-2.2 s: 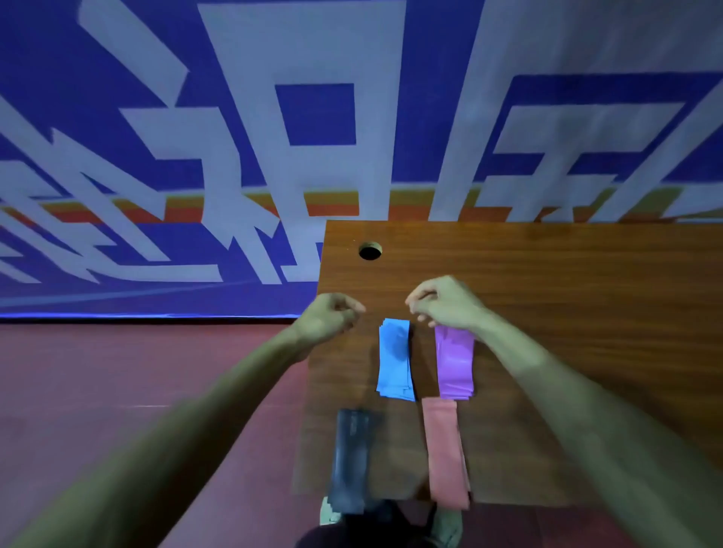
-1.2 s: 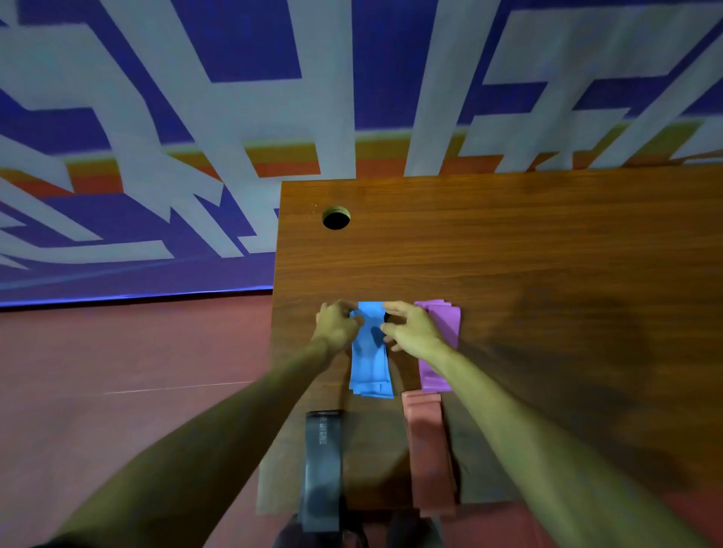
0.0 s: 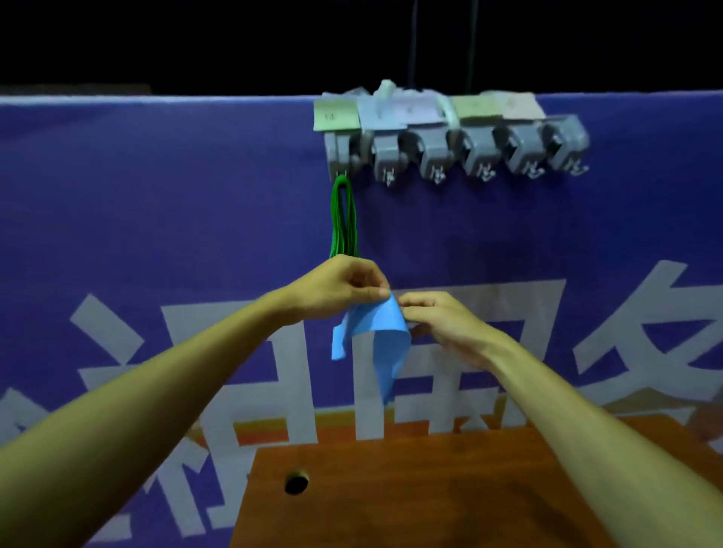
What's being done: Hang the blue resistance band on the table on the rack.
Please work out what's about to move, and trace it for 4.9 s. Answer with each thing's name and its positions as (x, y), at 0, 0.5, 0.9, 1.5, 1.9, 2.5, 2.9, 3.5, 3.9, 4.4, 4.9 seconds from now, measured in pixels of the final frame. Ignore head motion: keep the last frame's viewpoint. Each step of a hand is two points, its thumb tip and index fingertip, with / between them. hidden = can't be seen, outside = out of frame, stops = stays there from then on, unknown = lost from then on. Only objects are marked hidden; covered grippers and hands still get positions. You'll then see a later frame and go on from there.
blue resistance band: (382, 319) (401, 204) (404, 169) (391, 190) (391, 192) (382, 205) (383, 216) (389, 229) stops
left hand: (388, 292)/(387, 296) (392, 194)/(392, 199) (389, 156)/(390, 165) (371, 170)/(373, 170) (364, 168)/(370, 176) (361, 168)/(369, 173) (375, 178)/(376, 185) (355, 171)/(376, 171) (305, 274)/(325, 272) (263, 514)/(271, 510) outside
right hand: (392, 313)/(379, 316) (423, 187)/(416, 191) (418, 149)/(415, 149) (408, 177)/(399, 178) (414, 178)/(400, 182) (407, 183)/(398, 186) (409, 193)/(395, 192) (412, 205)/(402, 199) (378, 286)/(368, 282) (310, 490)/(304, 484) outside

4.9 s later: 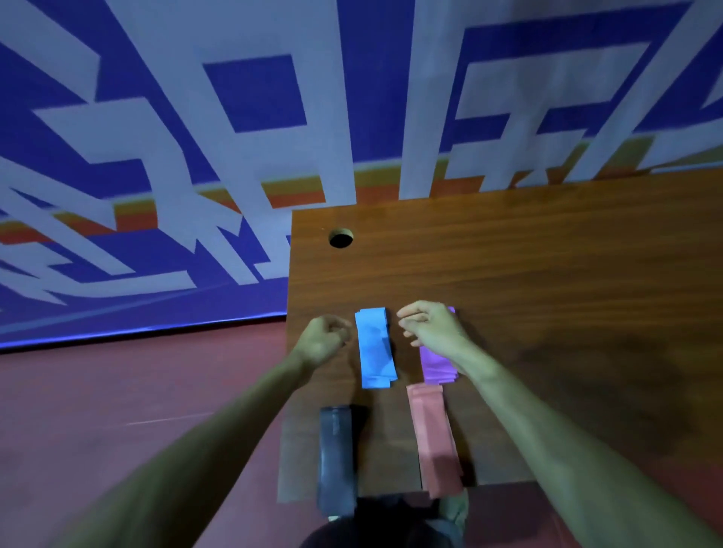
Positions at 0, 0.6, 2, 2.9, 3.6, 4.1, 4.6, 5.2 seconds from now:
blue resistance band: (375, 347) (376, 344) outside outside outside outside stops
left hand: (345, 334)/(354, 332) (359, 322)/(364, 329) outside unknown
right hand: (405, 323)/(397, 317) (411, 335)/(403, 325) outside unknown

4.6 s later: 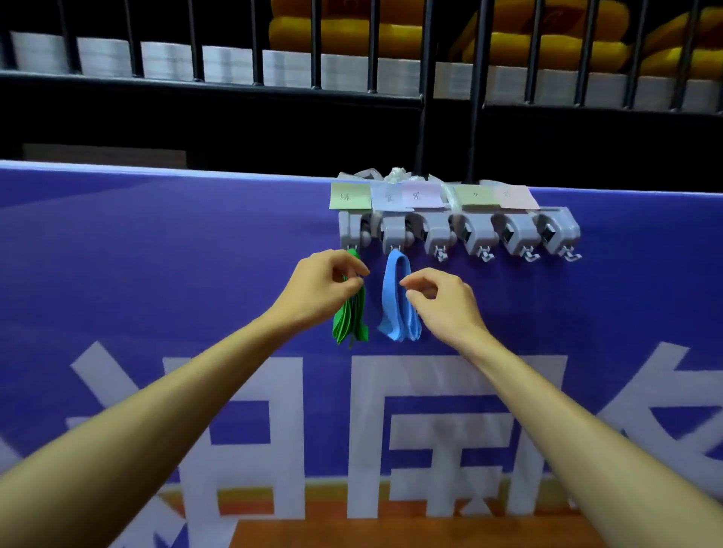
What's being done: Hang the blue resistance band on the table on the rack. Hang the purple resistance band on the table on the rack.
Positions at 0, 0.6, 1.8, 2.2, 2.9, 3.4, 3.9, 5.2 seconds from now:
blue resistance band: hidden outside outside outside outside (378, 429) (419, 294) (391, 296)
left hand: (356, 278)/(368, 275) (262, 545)/(270, 541) outside outside (327, 512)/(330, 522) (377, 394)/(378, 399) (404, 283)/(408, 286) (393, 253)/(389, 256)
right hand: (413, 291)/(401, 283) (314, 528)/(308, 520) outside outside (334, 540)/(328, 517) (388, 419)/(385, 424) (431, 281)/(426, 276) (404, 252)/(402, 253)

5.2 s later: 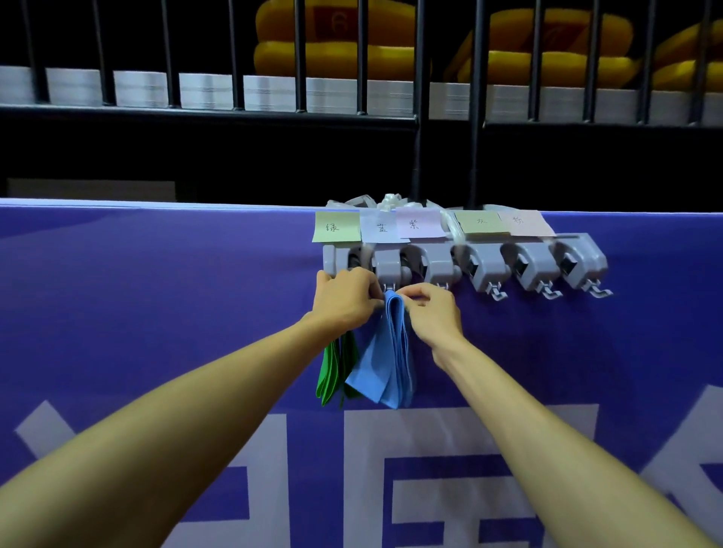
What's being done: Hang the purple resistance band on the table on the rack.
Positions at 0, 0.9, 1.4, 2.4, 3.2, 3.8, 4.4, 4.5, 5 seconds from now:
purple resistance band: outside outside outside outside outside outside (454, 408) (463, 380) (461, 305)
left hand: (386, 294)/(381, 298) (324, 390)/(329, 389) outside outside outside outside (458, 378)/(464, 404) (459, 356)/(465, 378) (454, 289)/(454, 299)
right hand: (399, 293)/(396, 294) (388, 404)/(374, 391) outside outside outside outside (478, 421)/(458, 416) (489, 392)/(471, 384) (490, 283)/(482, 274)

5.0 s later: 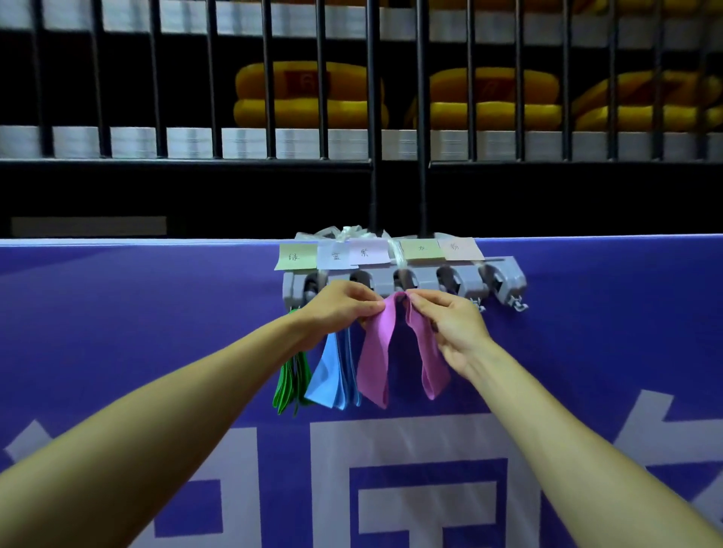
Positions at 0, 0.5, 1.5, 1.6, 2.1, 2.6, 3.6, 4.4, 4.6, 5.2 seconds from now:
purple resistance band: (387, 319) (380, 321) (377, 350) (385, 353) stops
purple resistance band: outside outside outside outside outside outside outside outside outside (377, 469)
left hand: (379, 305)/(382, 314) (367, 303)/(376, 308) (379, 311)/(376, 318) (382, 309)/(375, 312) (348, 317)/(355, 319) (278, 492)/(285, 490) outside outside outside (377, 430)/(380, 434)
right hand: (409, 300)/(405, 293) (403, 310)/(394, 307) (390, 312)/(389, 315) (396, 316)/(391, 318) (403, 352)/(392, 340) (333, 513)/(327, 503) outside outside outside (390, 445)/(383, 461)

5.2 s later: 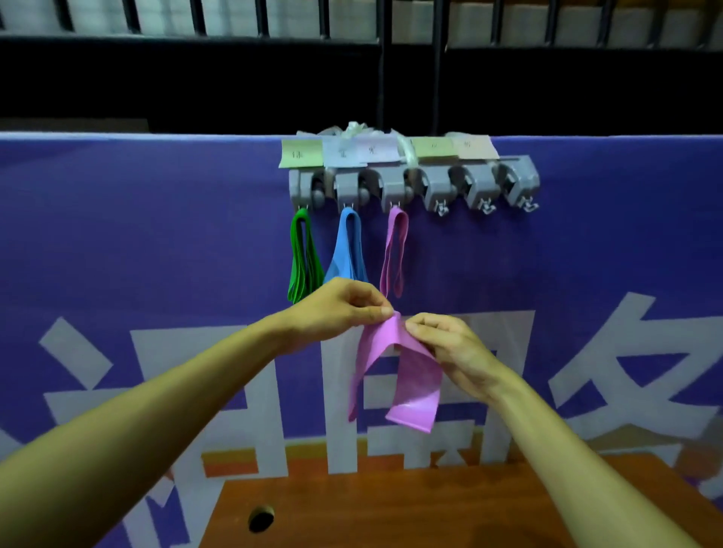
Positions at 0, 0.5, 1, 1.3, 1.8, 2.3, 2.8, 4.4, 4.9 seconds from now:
purple resistance band: (394, 339) (418, 241) (395, 218) (388, 232) (391, 236) (385, 256) (384, 257) hidden hidden
left hand: (392, 312)/(394, 316) (396, 243)/(406, 236) (382, 204)/(391, 202) (378, 209)/(391, 213) (378, 205)/(390, 205) (381, 210)/(391, 216) (374, 222)/(395, 217) outside outside
right hand: (402, 326)/(395, 339) (428, 227)/(428, 224) (416, 197)/(410, 204) (411, 210)/(408, 223) (415, 210)/(410, 220) (409, 217)/(405, 223) (421, 245)/(407, 237) outside outside

